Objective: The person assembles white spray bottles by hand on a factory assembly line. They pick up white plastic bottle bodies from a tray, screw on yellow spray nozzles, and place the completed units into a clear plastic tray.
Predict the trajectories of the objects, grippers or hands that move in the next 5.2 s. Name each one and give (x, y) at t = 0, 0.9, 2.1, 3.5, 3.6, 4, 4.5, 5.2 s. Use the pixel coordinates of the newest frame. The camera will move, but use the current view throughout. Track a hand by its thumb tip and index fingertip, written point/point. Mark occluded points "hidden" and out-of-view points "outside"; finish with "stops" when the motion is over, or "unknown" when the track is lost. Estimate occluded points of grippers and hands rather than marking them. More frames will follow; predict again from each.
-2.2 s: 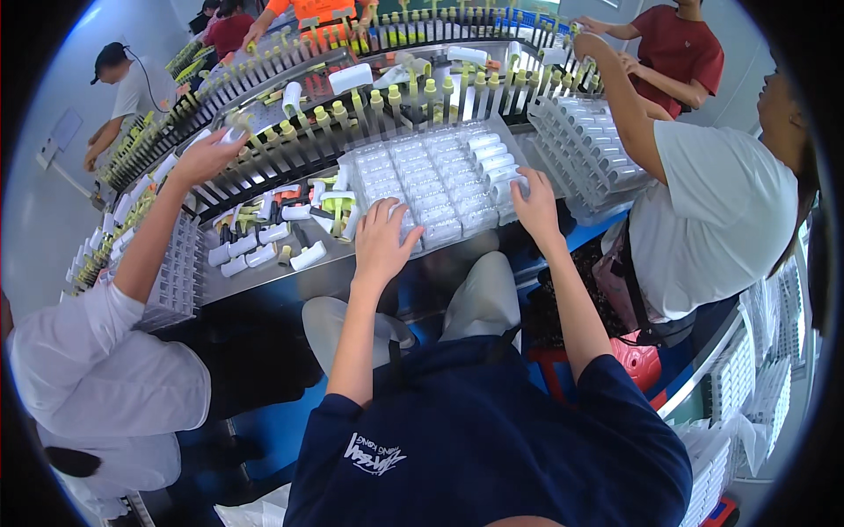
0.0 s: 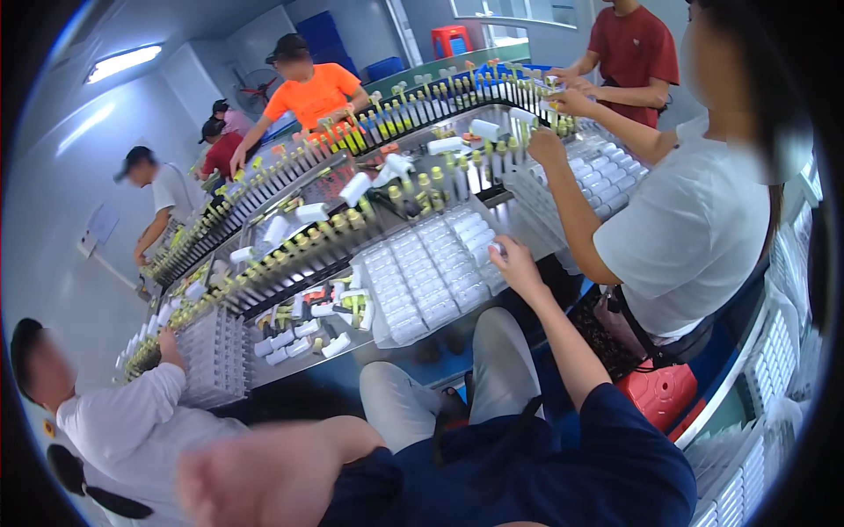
white plastic bottle body: (498, 249) (519, 259) (536, 242) (501, 244) stops
white plastic bottle body: (483, 244) hidden hidden (429, 219) stops
left hand: outside (512, 237)/(505, 229) (520, 241)/(514, 227) (448, 219)/(451, 233) stops
right hand: (490, 248)/(496, 239) (523, 241)/(523, 255) (546, 223)/(533, 248) (498, 228)/(496, 243) (496, 228)/(494, 242) (492, 231)/(492, 241) stops

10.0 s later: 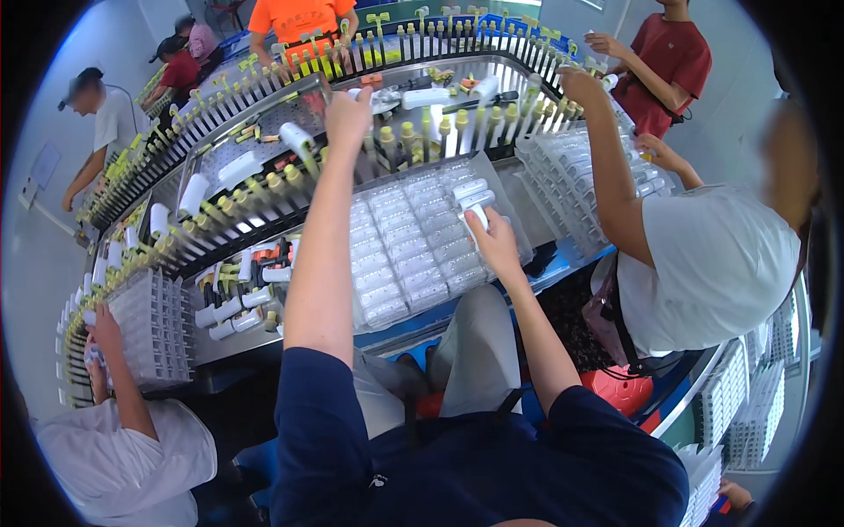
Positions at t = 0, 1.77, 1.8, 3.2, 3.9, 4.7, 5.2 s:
clear plastic tray: (414, 237) (414, 237) (414, 237) (414, 237) (414, 237) (427, 234) (449, 232)
white plastic bottle body: (476, 221) (491, 230) (492, 231) (419, 91) hidden hidden hidden
white plastic bottle body: (476, 200) (476, 200) (476, 200) (476, 200) (401, 258) (305, 335) (299, 351)
white plastic bottle body: (471, 190) (481, 169) (482, 161) hidden hidden hidden hidden
left hand: (369, 87)/(346, 102) (475, 175)/(469, 166) (478, 171)/(472, 161) (447, 224)/(448, 203) (467, 197)/(458, 182) (302, 334)/(308, 327) (299, 355)/(303, 351)
right hand: (467, 213)/(470, 220) (486, 240)/(495, 218) (487, 242)/(497, 219) (406, 100)/(420, 83) (391, 187)/(392, 146) (536, 207)/(535, 204) (574, 190)/(564, 192)

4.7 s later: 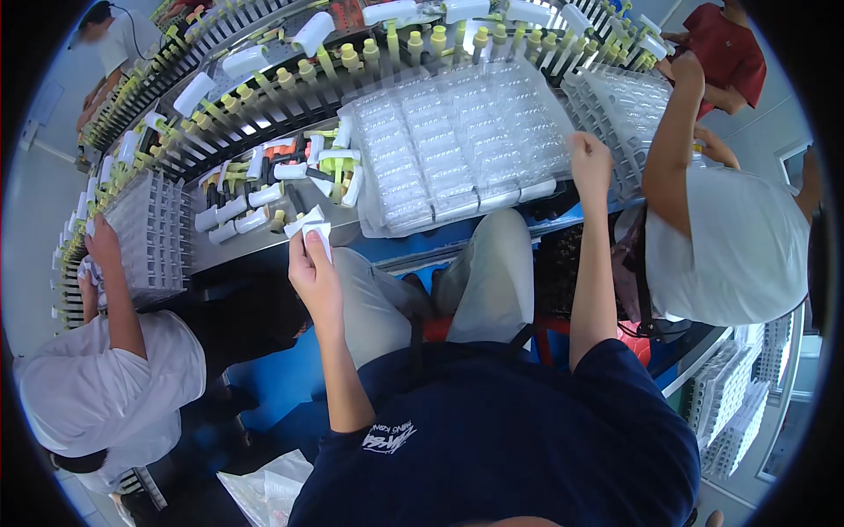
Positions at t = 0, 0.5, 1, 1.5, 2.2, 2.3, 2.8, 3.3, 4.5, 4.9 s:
clear plastic tray: (459, 142) (495, 132) (691, 270) hidden hidden hidden hidden hidden hidden hidden
white plastic bottle body: (314, 235) (303, 254) (322, 248) (339, 236) (351, 190) (342, 171) (319, 223) (343, 192) (441, 6) hidden
white plastic bottle body: hidden hidden hidden hidden (436, 205) (436, 205) (436, 205) (439, 201) (494, 176) (480, 193)
left hand: (311, 233)/(317, 227) (304, 259)/(308, 256) (314, 238)/(330, 242) (332, 226)/(345, 234) (349, 188)/(343, 168) (341, 173)/(335, 152) (321, 222)/(313, 204) (344, 193)/(337, 173) (455, 12)/outside (407, 81)/(405, 55)
right hand: (577, 136)/(575, 134) (630, 121)/(616, 121) unknown

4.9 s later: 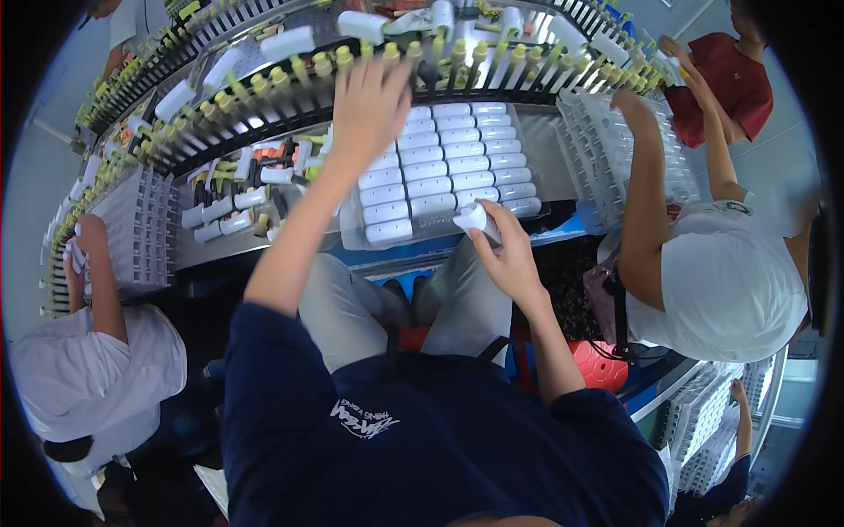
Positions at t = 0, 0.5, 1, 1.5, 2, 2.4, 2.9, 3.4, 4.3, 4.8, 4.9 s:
white plastic bottle body: (476, 220) (482, 213) (486, 217) (496, 228) (516, 236) (503, 234) (497, 239) (501, 232) (487, 157) (464, 154) (465, 155)
white plastic bottle body: (389, 232) (391, 229) (406, 192) (416, 34) (422, 18) (365, 29) hidden hidden hidden hidden hidden
white plastic bottle body: (480, 213) (480, 213) (480, 213) (480, 213) (480, 213) (480, 213) (480, 213) (485, 210) (413, 153) (405, 146) (408, 147)
left hand: (405, 95)/(406, 67) (392, 242)/(388, 224) (403, 208)/(396, 179) (415, 53)/(429, 23) (418, 24)/(432, 6) (378, 44)/(368, 16) (387, 202)/(385, 190) (474, 220)/(479, 211) (421, 156)/(408, 140) (406, 147)/(397, 139) (408, 148)/(399, 140)
right hand: (474, 230)/(480, 200) (475, 224)/(482, 196) (482, 229)/(491, 203) (493, 238)/(500, 214) (510, 245)/(518, 221) (494, 243)/(502, 221) (491, 246)/(499, 223) (496, 243)/(503, 220) (473, 166)/(486, 146) (451, 161)/(460, 149) (452, 162)/(461, 150)

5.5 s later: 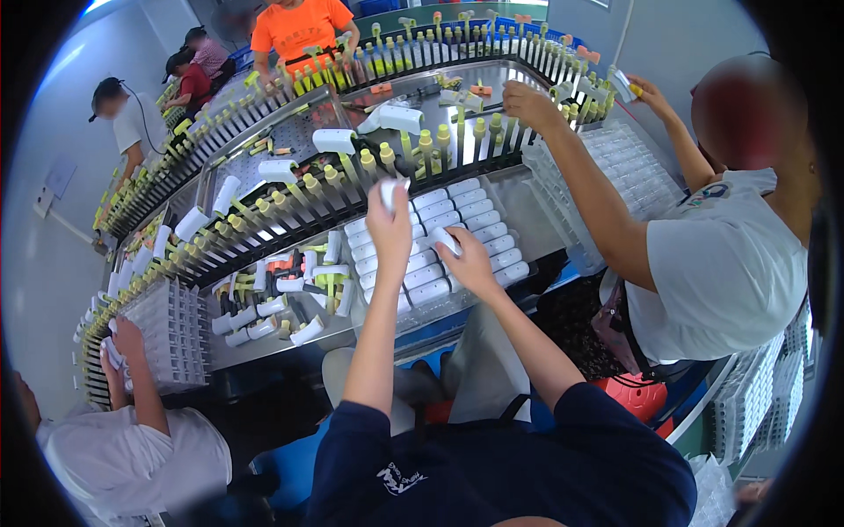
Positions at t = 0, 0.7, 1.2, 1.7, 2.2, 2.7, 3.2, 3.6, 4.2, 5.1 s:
white plastic bottle body: (444, 242) (444, 239) (453, 106) (340, 133) hidden hidden hidden hidden hidden hidden
white plastic bottle body: (392, 194) (381, 113) (305, 146) hidden hidden hidden hidden hidden hidden hidden
white plastic bottle body: (510, 273) (510, 273) (510, 273) (507, 275) (503, 277) (500, 279) (432, 121) (333, 125) hidden hidden
white plastic bottle body: (388, 308) (388, 308) (388, 308) (388, 308) (388, 308) (388, 308) (390, 306) (392, 304) (395, 302) (333, 128)
left hand: (399, 185)/(390, 180) (391, 120)/(370, 117) (317, 145)/(302, 134) (467, 294)/(465, 283) (486, 289)/(487, 278) (445, 271)/(440, 258) (433, 274)/(425, 266) (430, 277)/(425, 268) (400, 310)/(394, 297) (336, 123)/(319, 130)
right hand: (438, 246)/(445, 232) (438, 244)/(445, 230) (460, 115)/(452, 91) (343, 146)/(336, 120) (479, 228)/(476, 213) (503, 286)/(496, 273) (420, 108)/(435, 98) (326, 139)/(338, 124) (447, 280)/(441, 272) (467, 251)/(461, 239)

